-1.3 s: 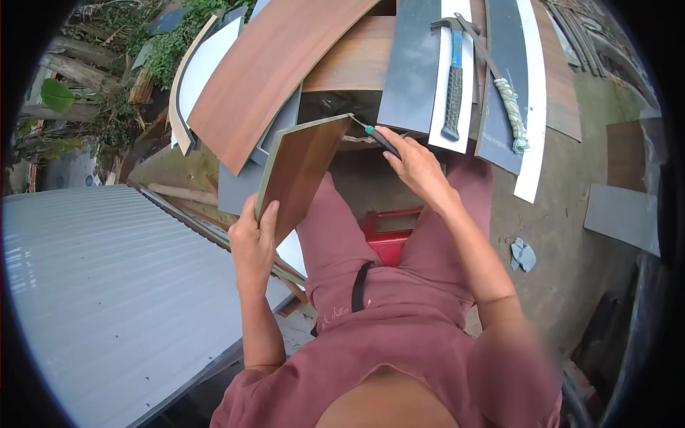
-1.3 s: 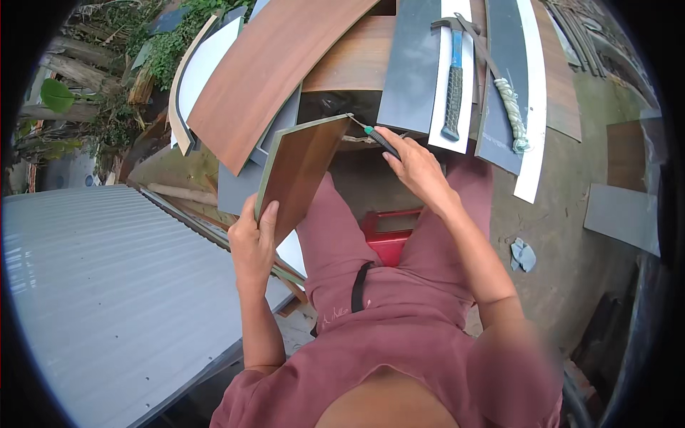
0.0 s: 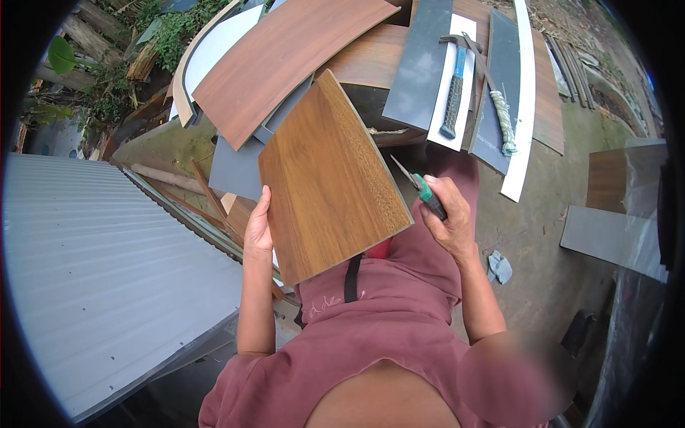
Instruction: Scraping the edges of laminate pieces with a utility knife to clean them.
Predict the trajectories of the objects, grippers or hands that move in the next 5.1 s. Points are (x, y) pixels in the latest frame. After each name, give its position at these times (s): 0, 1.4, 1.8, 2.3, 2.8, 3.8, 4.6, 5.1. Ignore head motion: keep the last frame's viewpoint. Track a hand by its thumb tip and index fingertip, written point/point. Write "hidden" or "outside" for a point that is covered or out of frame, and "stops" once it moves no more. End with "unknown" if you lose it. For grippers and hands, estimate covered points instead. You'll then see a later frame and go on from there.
green and black utility knife: (424, 190) (440, 121) (390, 166) (338, 182) (349, 119) (384, 130) (392, 152) (395, 159)
small golden-brown woodgrain panel: (326, 182) (243, 153) (261, 155) (261, 159) (252, 183) (247, 276) (252, 283) (253, 277)
left hand: (264, 187)/(283, 183) (210, 193)/(220, 175) (230, 184)/(235, 173) (222, 200)/(225, 188) (219, 223)/(226, 207) (236, 278)/(237, 279) (251, 288)/(241, 292) (279, 275)/(268, 276)
right hand: (421, 205)/(425, 171) (429, 132)/(426, 118) (390, 191)/(397, 155) (347, 200)/(342, 165) (359, 144)/(359, 106) (380, 154)/(385, 136) (387, 175)/(393, 158) (393, 181)/(399, 161)

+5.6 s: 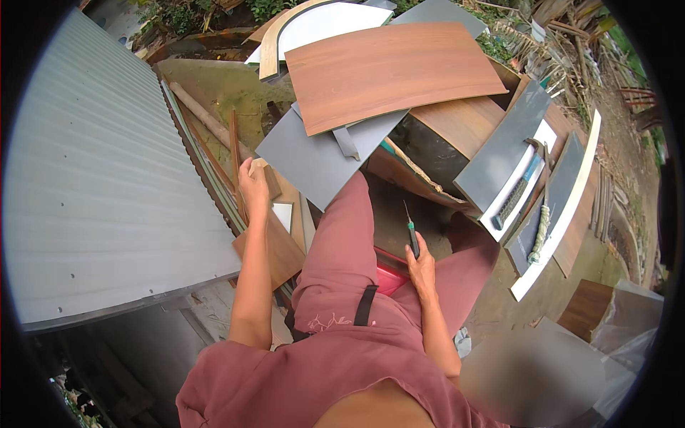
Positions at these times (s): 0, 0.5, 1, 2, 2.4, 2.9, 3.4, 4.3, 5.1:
green and black utility knife: (412, 233) (425, 223) (422, 219) (432, 224) (449, 237) (527, 177) (417, 190) (520, 125) (552, 74)
long reddish-brown woodgrain panel: (391, 71) (395, 65) (414, 99) (401, 111) (357, 65) (379, 80) (402, 85) (400, 107) (430, 90)
left hand: (257, 163)/(250, 157) (299, 106)/(299, 113) (351, 165)/(344, 167) (336, 127)/(336, 124) (254, 92)/(255, 76) (264, 150)/(258, 127) (286, 170)/(284, 159) (295, 178)/(285, 154) (279, 172)/(265, 146)
right hand: (410, 246)/(419, 230) (418, 234)/(423, 226) (415, 234)/(420, 225) (422, 239)/(429, 226) (438, 250)/(448, 237) (520, 210)/(552, 158) (441, 246)/(459, 154) (517, 168)/(538, 109) (550, 90)/(555, 69)

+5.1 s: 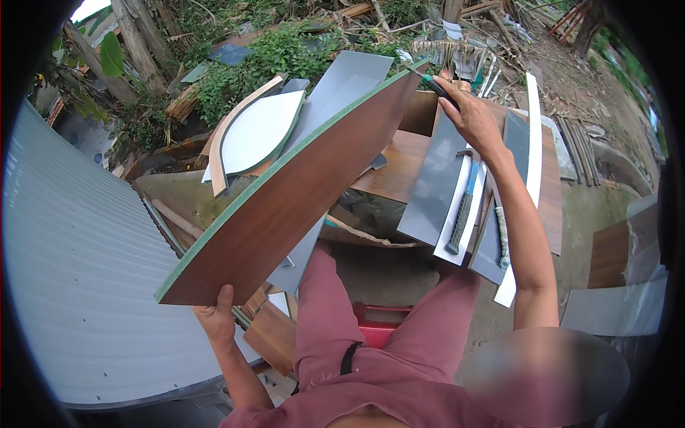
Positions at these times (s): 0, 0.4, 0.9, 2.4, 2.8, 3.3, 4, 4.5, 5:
green and black utility knife: (433, 86) (397, 72) (449, 72) (378, 250) (377, 263) (382, 258) (376, 248) (320, 305) (342, 194)
long reddish-brown woodgrain panel: (294, 193) (279, 180) (293, 175) (292, 220) (314, 234) (318, 237) (297, 245) (281, 244) (272, 230)
left hand: (228, 285)/(214, 268) (212, 284)/(206, 271) (220, 275)/(213, 260) (210, 285)/(214, 272) (247, 303)/(251, 293) (315, 341)/(278, 311) (311, 314)/(317, 301) (277, 304)/(261, 282) (249, 313)/(241, 289)
right hand: (439, 102)/(435, 79) (407, 85)/(400, 61) (449, 77)/(455, 66) (370, 261)/(367, 250) (367, 275)/(365, 272) (369, 274)/(370, 271) (361, 270)/(361, 253) (329, 314)/(325, 289) (349, 214)/(350, 185)

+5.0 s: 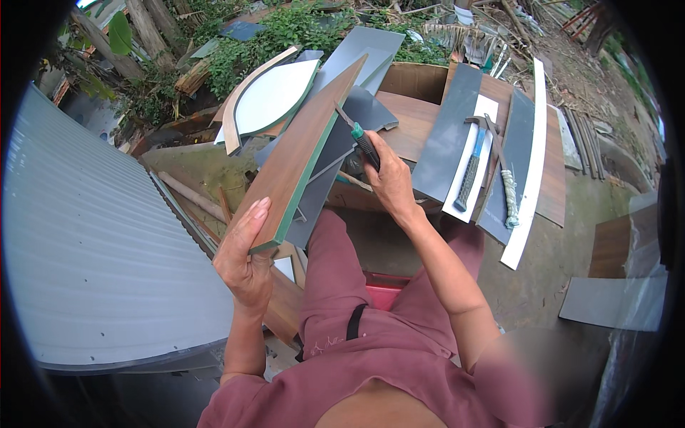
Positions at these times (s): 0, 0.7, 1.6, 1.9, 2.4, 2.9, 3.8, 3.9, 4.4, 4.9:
green and black utility knife: (362, 139) (382, 80) (422, 221) (427, 242) (427, 238) (351, 315) (460, 243) (460, 229) (430, 233) (361, 225)
long reddish-brown woodgrain panel: (300, 150) (274, 157) (343, 192) (348, 192) (349, 197) (345, 222) (343, 216) (341, 206) (344, 195) (245, 229)
left hand: (267, 234)/(262, 209) (238, 251)/(232, 235) (389, 283)/(400, 264) (356, 256)/(344, 233) (308, 256)/(317, 259) (306, 253)/(314, 252) (294, 247)/(302, 246) (295, 249)/(305, 247) (299, 251)/(306, 261) (209, 294)/(224, 295)
right hand: (366, 160)/(370, 130) (384, 92)/(387, 81) (415, 239)/(407, 234) (418, 245)/(412, 241) (419, 248)/(420, 241) (373, 326)/(369, 304) (467, 256)/(468, 241) (455, 244)/(457, 242) (420, 237)/(421, 237) (351, 235)/(352, 232)

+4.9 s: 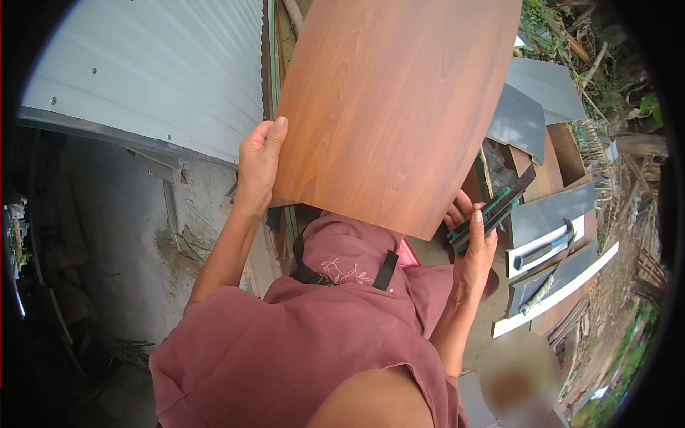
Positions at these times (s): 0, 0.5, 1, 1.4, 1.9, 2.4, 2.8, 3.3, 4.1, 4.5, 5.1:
green and black utility knife: (492, 212) (517, 237) (507, 232) (498, 228) (496, 245) (488, 239) (483, 230) (477, 232) (475, 240) (462, 242) (446, 243)
long reddish-brown woodgrain panel: (396, 96) (276, 92) (272, 155) (265, 153) (271, 155) (276, 156) (263, 166) (257, 173) (276, 168) (291, 167) (299, 150)
left hand: (282, 116)/(292, 130) (210, 147)/(214, 159) (237, 186)/(233, 196) (233, 186)/(229, 195) (240, 193)/(235, 199) (255, 196)/(249, 202) (238, 209)/(232, 217) (236, 220)/(227, 226) (259, 222)/(252, 230) (278, 204)/(274, 209) (372, 136)/(366, 124)
right hand: (481, 211)/(475, 205) (510, 232)/(503, 226) unknown

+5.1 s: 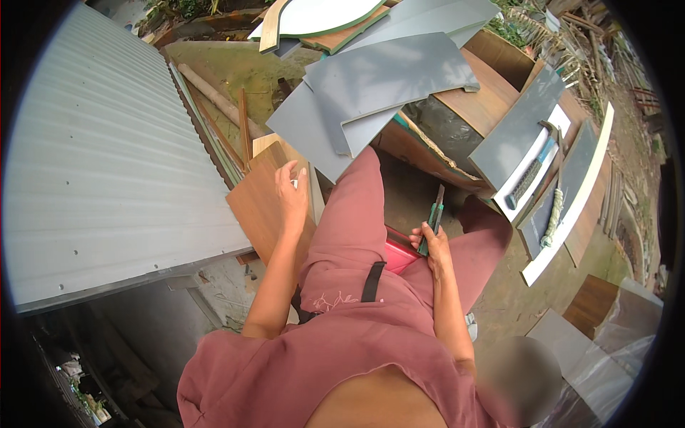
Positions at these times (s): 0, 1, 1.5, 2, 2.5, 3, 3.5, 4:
green and black utility knife: (433, 220) (410, 202) (450, 224) (483, 209) (499, 173) (499, 147) (494, 152) (516, 158)
dark grey notched panel: (385, 77) (394, 45) (422, 79) (410, 96) (412, 134) (410, 131) (406, 135) (398, 136)
left hand: (304, 173)/(296, 165) (336, 36)/(340, 37) (363, 54)/(348, 35) (367, 111)/(348, 76) (364, 181)/(361, 134) (350, 176)/(341, 140) (340, 183)/(332, 145) (338, 194)/(334, 149)
right hand: (424, 220)/(423, 222) (403, 216)/(402, 219) (440, 236)/(436, 234) (475, 220)/(480, 207) (493, 217)/(529, 156) (496, 164)/(504, 140) (497, 164)/(501, 149) (521, 189)/(520, 151)

